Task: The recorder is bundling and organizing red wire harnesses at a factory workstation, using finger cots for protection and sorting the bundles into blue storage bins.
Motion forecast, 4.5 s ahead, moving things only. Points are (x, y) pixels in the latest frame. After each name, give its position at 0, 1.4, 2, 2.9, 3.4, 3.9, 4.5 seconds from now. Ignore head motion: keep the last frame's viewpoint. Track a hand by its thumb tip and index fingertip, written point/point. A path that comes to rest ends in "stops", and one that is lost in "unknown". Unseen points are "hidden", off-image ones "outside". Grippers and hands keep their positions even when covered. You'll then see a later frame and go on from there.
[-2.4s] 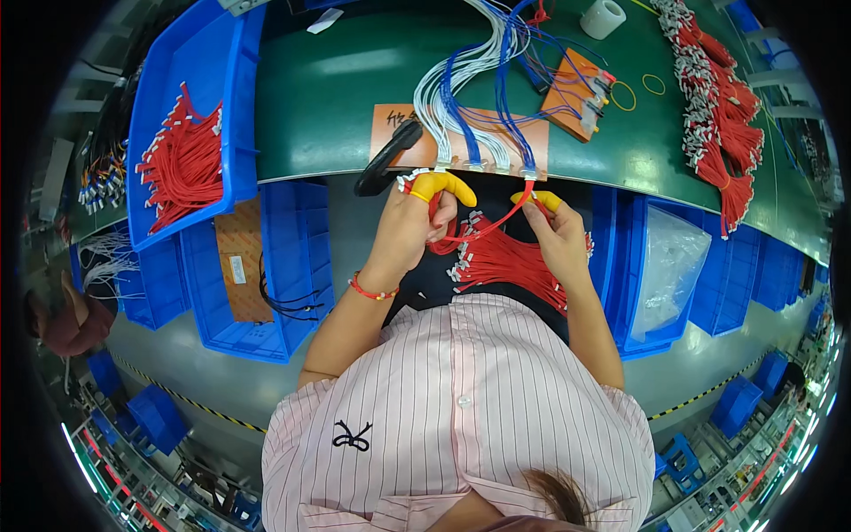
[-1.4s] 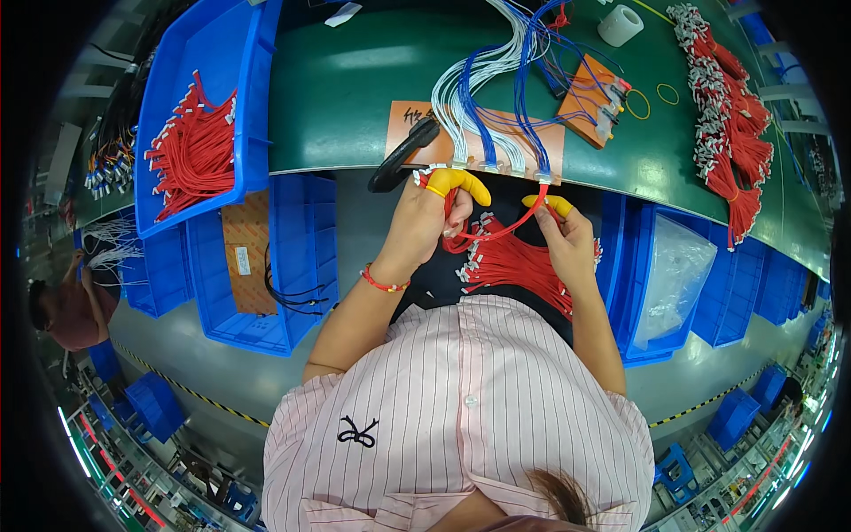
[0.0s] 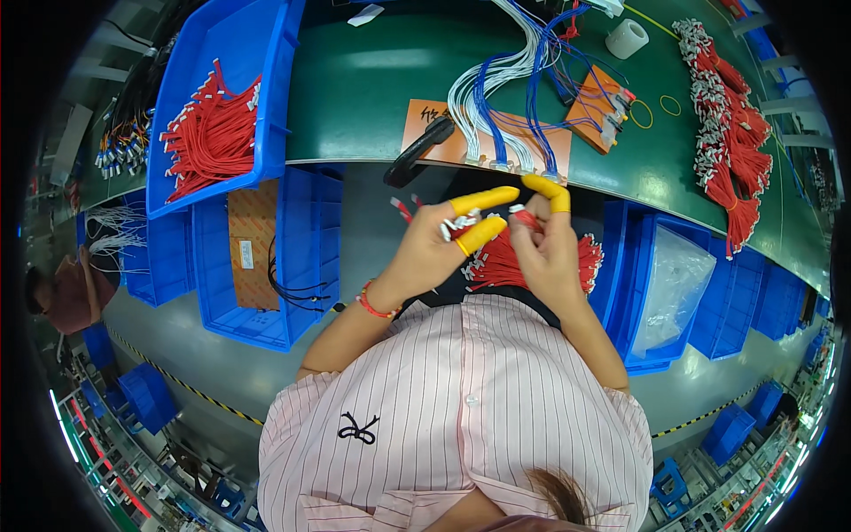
bunch of red wire harnesses: (439, 226) (438, 209) (414, 217) (455, 209) (412, 215) (443, 231) (435, 201)
red wire harness: (528, 223) (504, 243) (504, 245) (503, 239) hidden hidden hidden
left hand: (493, 225)/(502, 196) (462, 174)/(483, 185) (428, 198)/(433, 198) (473, 169)/(494, 186) (449, 194)/(458, 180) (493, 222)/(502, 209) (466, 175)/(483, 183)
right hand: (515, 222)/(530, 186) (552, 192)/(532, 196) (556, 191)/(535, 193) (554, 188)/(530, 191) (514, 232)/(516, 228) (507, 230)/(507, 225) (588, 223)/(578, 215)

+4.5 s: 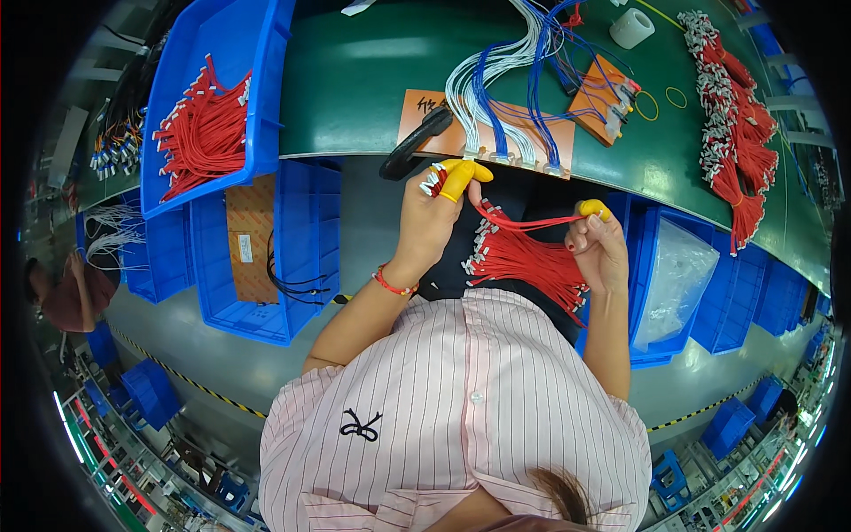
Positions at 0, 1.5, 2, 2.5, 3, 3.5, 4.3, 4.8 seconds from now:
bunch of red wire harnesses: (433, 194) (319, 389) (324, 388) (357, 302) (459, 202) (454, 239) (438, 228) (434, 192)
red wire harness: (521, 225) (508, 237) (505, 236) (505, 236) (511, 234) hidden hidden hidden
red wire harness: hidden hidden hidden hidden hidden hidden (506, 230) (527, 226)
left hand: (465, 167)/(484, 176) outside (240, 522)/outside (334, 412)/(350, 413) (466, 162)/(495, 176) (473, 223)/(481, 248) (483, 208)/(498, 205) (466, 172)/(485, 180)
right hand: (592, 217)/(582, 209) (565, 190)/(537, 190) (493, 217)/(497, 208) (508, 211)/(513, 207) (510, 232)/(519, 228) (512, 234)/(516, 231) (498, 229)/(502, 216) (588, 223)/(579, 212)

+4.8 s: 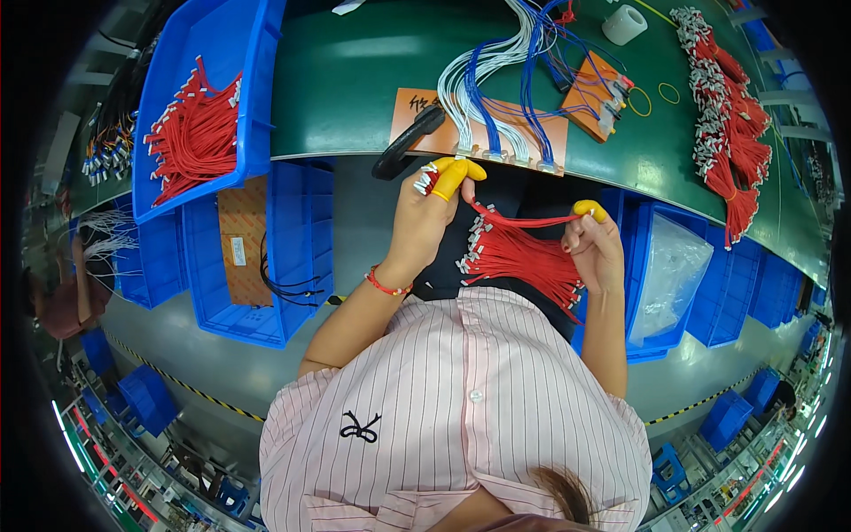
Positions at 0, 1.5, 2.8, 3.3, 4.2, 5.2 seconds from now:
bunch of red wire harnesses: (428, 190) (420, 186) (410, 213) (429, 211) (427, 201) (424, 190)
red wire harness: (521, 223) (500, 239) hidden hidden hidden hidden
left hand: (459, 170)/(478, 178) (449, 168)/(473, 176) (450, 195)/(455, 177) (455, 178)/(476, 187) (456, 163)/(477, 173) (451, 172)/(465, 181)
right hand: (583, 220)/(573, 209) (556, 177)/(538, 176) (509, 221)/(513, 215) (523, 231)/(517, 220) (547, 185)/(531, 181) (556, 177)/(538, 178)

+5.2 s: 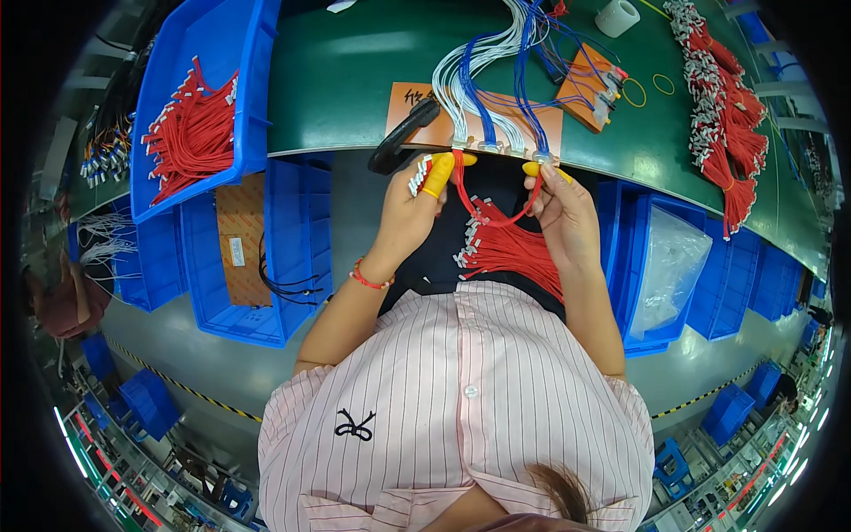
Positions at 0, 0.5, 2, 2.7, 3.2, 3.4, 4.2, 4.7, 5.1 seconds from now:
bunch of red wire harnesses: (420, 184) (441, 189) (428, 186) (420, 190) (406, 185) (410, 184) (438, 186) (428, 220) (428, 199)
red wire harness: hidden hidden (514, 217) (493, 219) (496, 228) (494, 232) (501, 213) hidden hidden
left hand: (447, 165)/(461, 174) (461, 148)/(483, 167) (457, 163)/(471, 167) (446, 158)/(464, 160) (434, 170)/(451, 169) (437, 166)/(455, 164) (463, 162)/(478, 182) (470, 212)/(481, 196) (455, 171)/(478, 180)
right hand: (551, 168)/(534, 170) (548, 167)/(524, 172) (564, 214)/(558, 208) (544, 179)/(532, 173) (550, 170)/(537, 171) (554, 168)/(538, 168) (503, 202)/(502, 199) (514, 207)/(512, 198) (531, 226)/(522, 215)

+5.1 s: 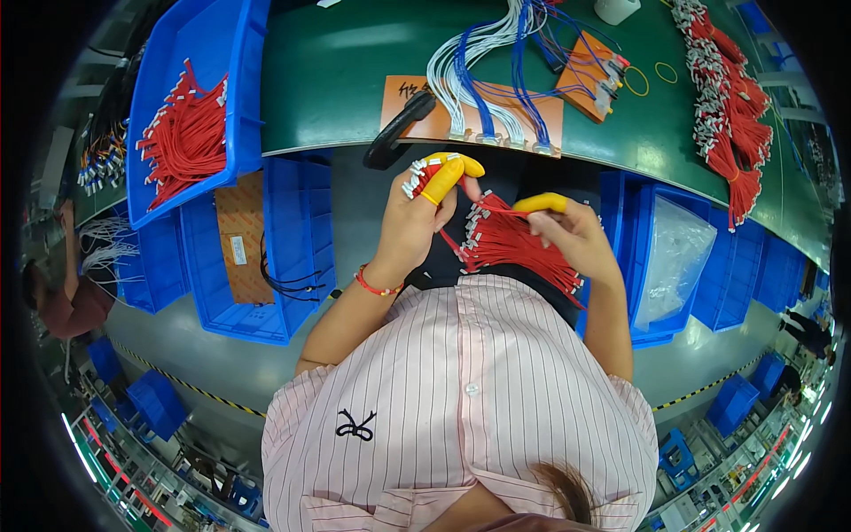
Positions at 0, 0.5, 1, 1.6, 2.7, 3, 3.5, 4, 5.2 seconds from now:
bunch of red wire harnesses: (425, 193) (426, 178) (424, 172) (420, 183) (417, 176) (438, 180) (421, 178) (428, 181) (437, 174)
red wire harness: (513, 213) (493, 229) (470, 225) (493, 221) (499, 217) (495, 222) (488, 208) (492, 210) (504, 213)
left hand: (453, 164)/(477, 172) (451, 150)/(467, 160) (450, 148)/(468, 155) (445, 156)/(461, 155) (443, 151)/(465, 154) (451, 137)/(478, 154) (440, 153)/(452, 177) (444, 156)/(459, 175) (452, 145)/(476, 162)
right hand: (533, 218)/(523, 207) (554, 197)/(545, 185) (467, 233)/(467, 214) (555, 177)/(537, 171) (555, 168)/(538, 165) (548, 165)/(531, 166) (545, 177)/(528, 176) (543, 162)/(527, 167) (503, 201)/(506, 192)

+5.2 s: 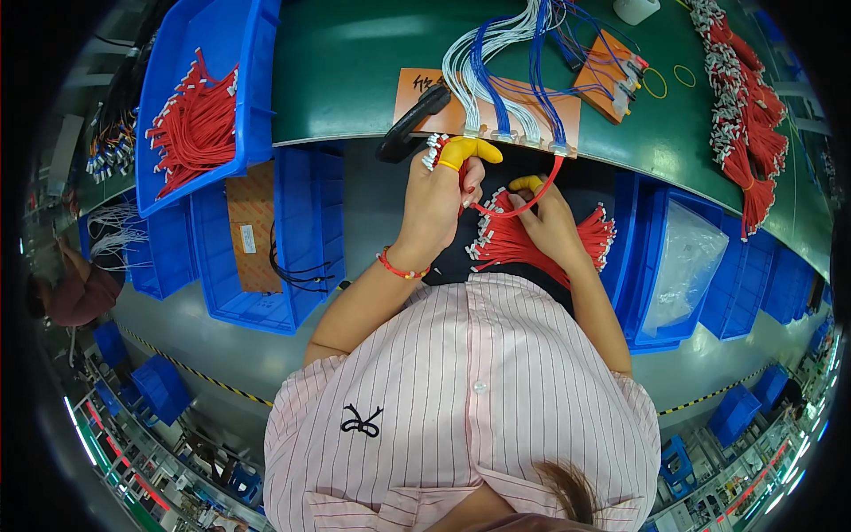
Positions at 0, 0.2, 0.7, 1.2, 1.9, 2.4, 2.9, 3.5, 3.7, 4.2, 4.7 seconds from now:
bunch of red wire harnesses: (449, 170) (446, 169) (455, 177) (431, 223) (443, 179) (439, 167) (435, 166) (432, 166) (433, 165) (426, 174) (425, 171)
red wire harness: hidden hidden hidden (569, 205) (519, 205) (503, 223) (506, 222) (505, 224) (506, 220) (514, 218) (510, 214)
left hand: (465, 141)/(489, 159) (464, 140)/(489, 158) (468, 137)/(493, 154) (468, 203)/(481, 204) (469, 152)/(489, 160) (465, 140)/(485, 151) (465, 141)/(483, 151) (461, 141)/(479, 155) (461, 140)/(480, 153) (453, 154)/(471, 152) (450, 152)/(473, 149)
right hand: (516, 199)/(519, 190) (506, 201)/(511, 196) (540, 189)/(537, 181) (568, 189)/(562, 176) (542, 206)/(535, 190) (565, 180)/(545, 175) (565, 164)/(543, 165) (570, 158)/(551, 168) (564, 160)/(548, 168) (564, 159)/(547, 164) (567, 156)/(544, 161)

